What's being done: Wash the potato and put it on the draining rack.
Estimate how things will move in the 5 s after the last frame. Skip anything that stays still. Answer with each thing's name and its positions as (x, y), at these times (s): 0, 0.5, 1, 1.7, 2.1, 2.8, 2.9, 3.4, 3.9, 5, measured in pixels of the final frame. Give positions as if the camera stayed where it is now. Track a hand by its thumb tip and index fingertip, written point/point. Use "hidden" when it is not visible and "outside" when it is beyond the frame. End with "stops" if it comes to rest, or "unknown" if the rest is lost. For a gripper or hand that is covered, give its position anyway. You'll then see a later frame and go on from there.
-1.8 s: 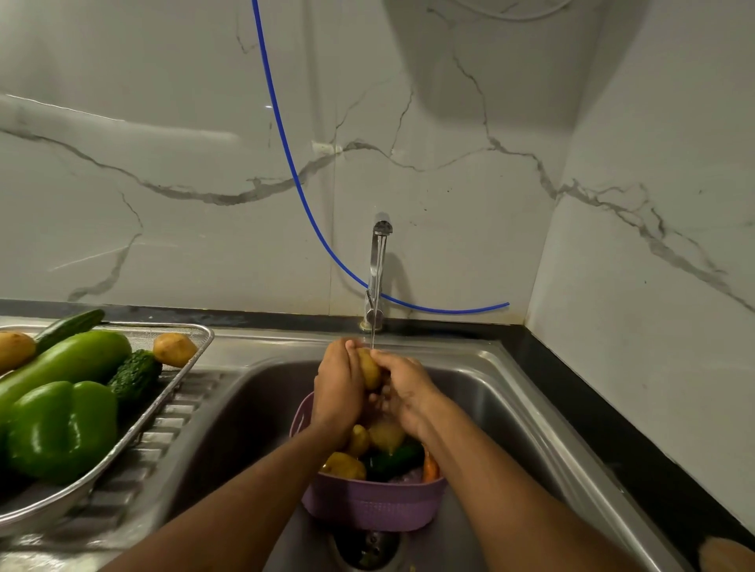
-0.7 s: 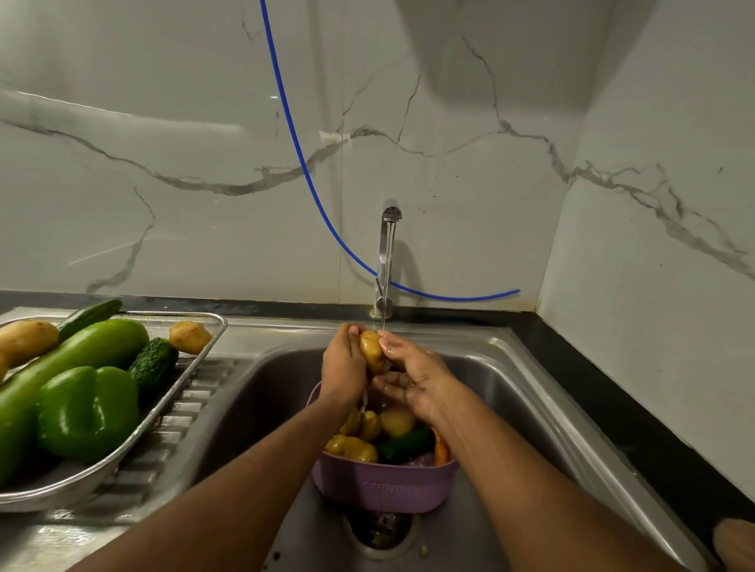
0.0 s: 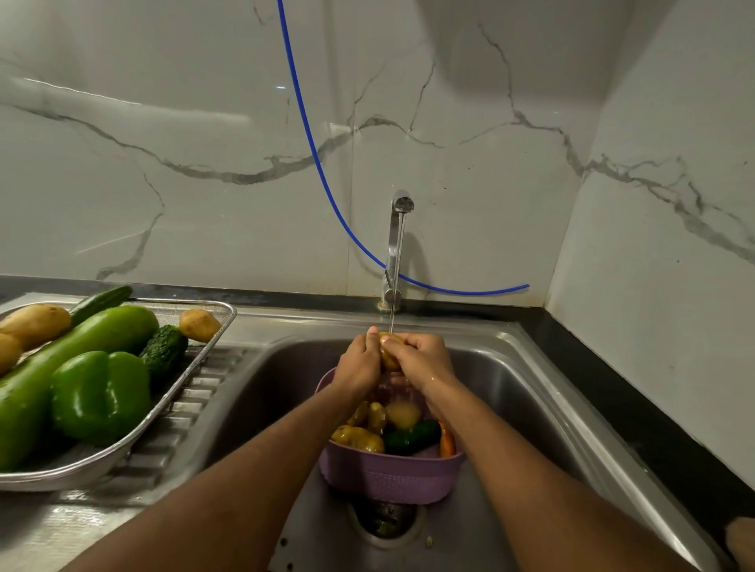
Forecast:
left hand: (373, 326)/(382, 335) (380, 336)/(393, 365) (380, 331)/(395, 353) (367, 347)/(391, 370) (365, 348)/(379, 372) (365, 348)/(381, 374) (365, 348)/(380, 373) (364, 348)/(379, 374) (372, 340)/(396, 369) (372, 344)/(385, 363)
right hand: (388, 334)/(387, 334) (395, 328)/(387, 343) (408, 326)/(398, 339) (389, 343)/(386, 338) (390, 357)/(382, 351) (390, 357)/(386, 351) (394, 356)/(386, 351) (385, 358)/(385, 346) (383, 345)/(389, 354) (399, 352)/(393, 354)

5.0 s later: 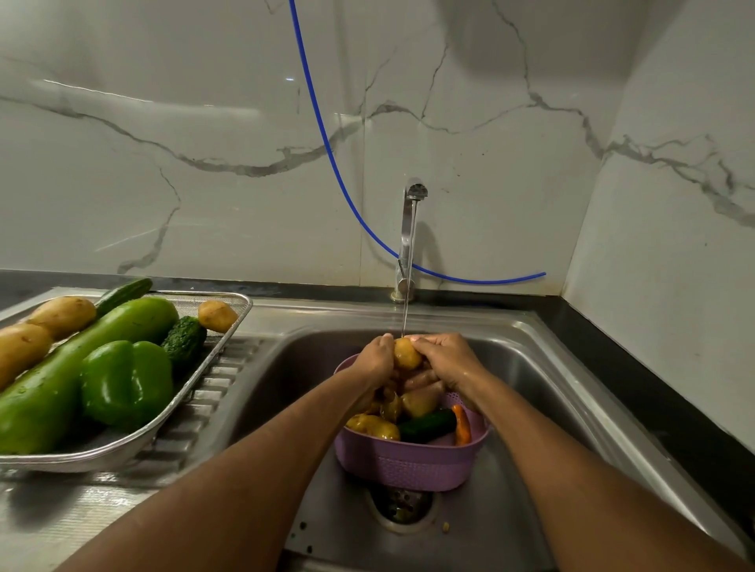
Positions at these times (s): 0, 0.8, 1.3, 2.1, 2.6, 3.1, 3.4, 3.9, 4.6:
small round yellow potato: (406, 353) (401, 342) (402, 342) (403, 342) (398, 342) (407, 342) (402, 342) (412, 344) (416, 339)
left hand: (386, 334)/(399, 352) (394, 322)/(407, 336) (392, 322)/(407, 345) (388, 332)/(405, 361) (384, 322)/(409, 344) (380, 301)/(421, 334) (376, 299)/(410, 328) (393, 292)/(421, 319) (409, 317)/(421, 322)
right hand: (413, 341)/(407, 344) (413, 320)/(403, 358) (416, 318)/(411, 337) (423, 319)/(415, 352) (403, 338)/(409, 335) (396, 325)/(417, 331) (393, 326)/(404, 328) (405, 312)/(415, 328) (415, 326)/(409, 320)

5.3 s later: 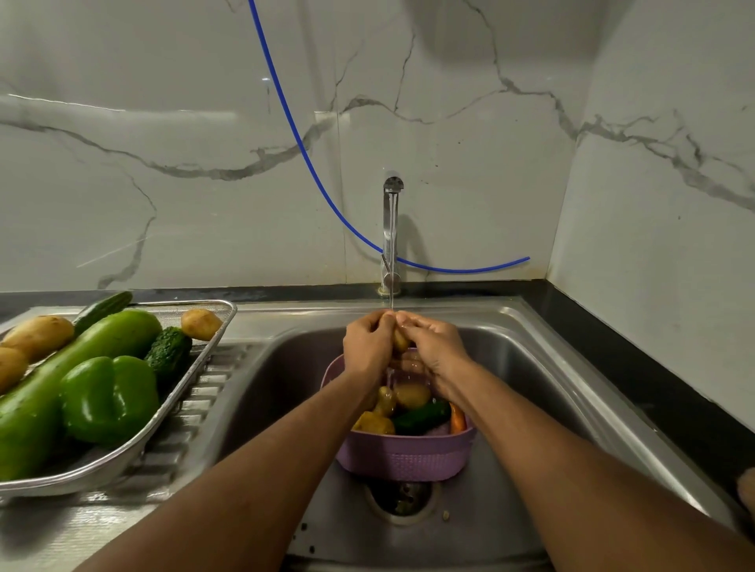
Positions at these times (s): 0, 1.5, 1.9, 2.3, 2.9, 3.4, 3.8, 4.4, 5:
left hand: (390, 315)/(402, 314) (384, 328)/(403, 317) (374, 328)/(395, 317) (386, 319)/(404, 310) (387, 318)/(403, 305) (379, 330)/(397, 327) (370, 331)/(388, 327) (385, 330)/(396, 325) (397, 323)/(400, 333)
right hand: (397, 321)/(392, 314) (392, 316)/(400, 325) (391, 326)/(392, 325) (394, 304)/(399, 321) (405, 300)/(404, 320) (399, 323)/(403, 322) (386, 336)/(390, 323) (395, 329)/(400, 322) (408, 318)/(400, 348)

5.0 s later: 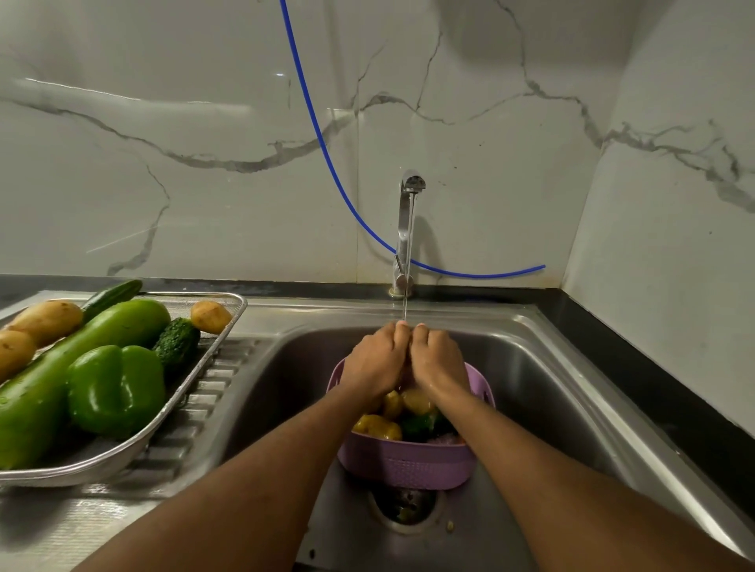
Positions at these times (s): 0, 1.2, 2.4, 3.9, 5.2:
small round yellow potato: hidden (431, 321) (202, 251) (175, 289) (175, 289)
oblong yellow potato: (377, 428) (377, 428) (377, 428) (377, 428) (395, 399)
right hand: (420, 322)/(411, 352) (447, 296)/(440, 344) (410, 350)/(406, 370) (432, 354)/(430, 368) (411, 358)/(412, 377)

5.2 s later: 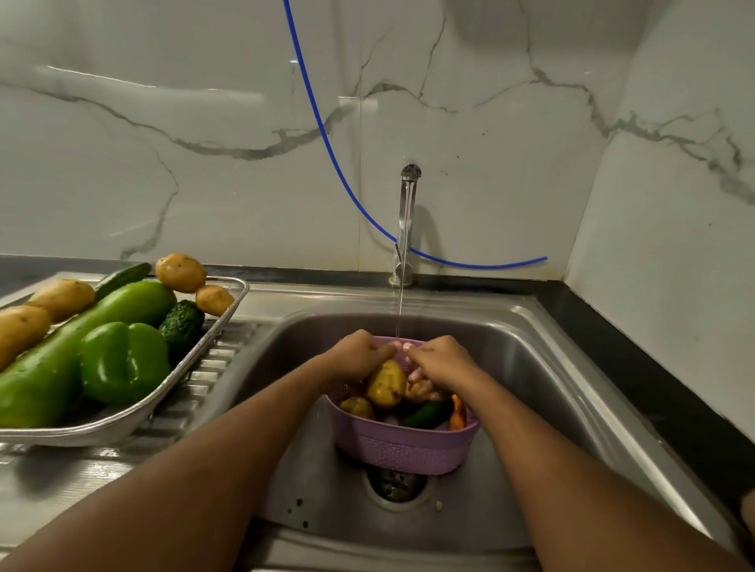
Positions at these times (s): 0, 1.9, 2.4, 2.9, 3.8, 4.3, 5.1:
oblong yellow potato: (387, 383) hidden (398, 339) (412, 344) (401, 340) (394, 337) (406, 324)
left hand: (398, 345)/(381, 375) (392, 310)/(394, 315) (383, 319)/(388, 325) (401, 321)/(407, 320) (383, 301)/(389, 317) (378, 317)/(388, 324) (394, 309)/(408, 303)
right hand: (406, 345)/(407, 364) (397, 316)/(389, 329) (399, 324)/(390, 330) (414, 319)/(404, 317) (392, 308)/(386, 329) (392, 319)/(388, 319) (406, 308)/(415, 305)

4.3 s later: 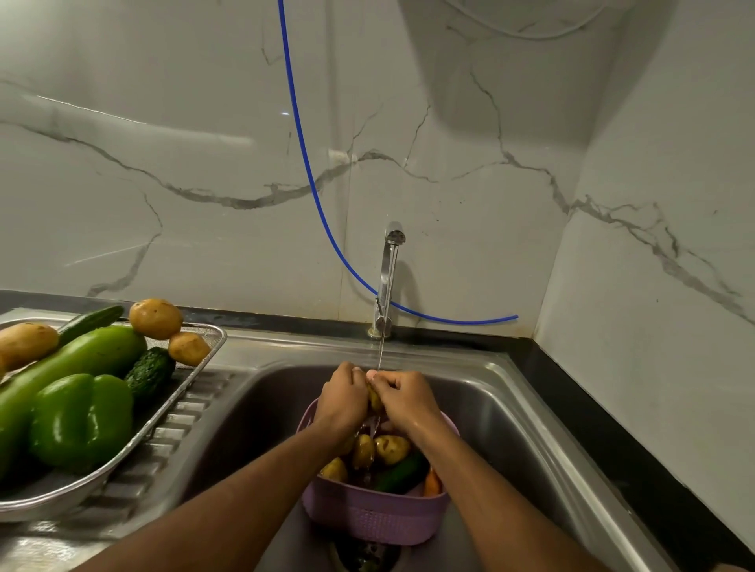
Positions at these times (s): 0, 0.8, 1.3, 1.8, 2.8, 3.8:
oblong yellow potato: (374, 396) (386, 383) (386, 386) (381, 384) (388, 377) (387, 384)
left hand: (357, 370)/(367, 378) (373, 363)/(387, 359) (373, 374)/(384, 369) (366, 364)/(384, 366) (370, 367)/(392, 386) (368, 373)/(385, 383)
right hand: (371, 373)/(367, 373) (385, 363)/(394, 360) (387, 370)/(394, 381) (378, 373)/(382, 360) (380, 376)/(394, 351) (381, 380)/(391, 358)

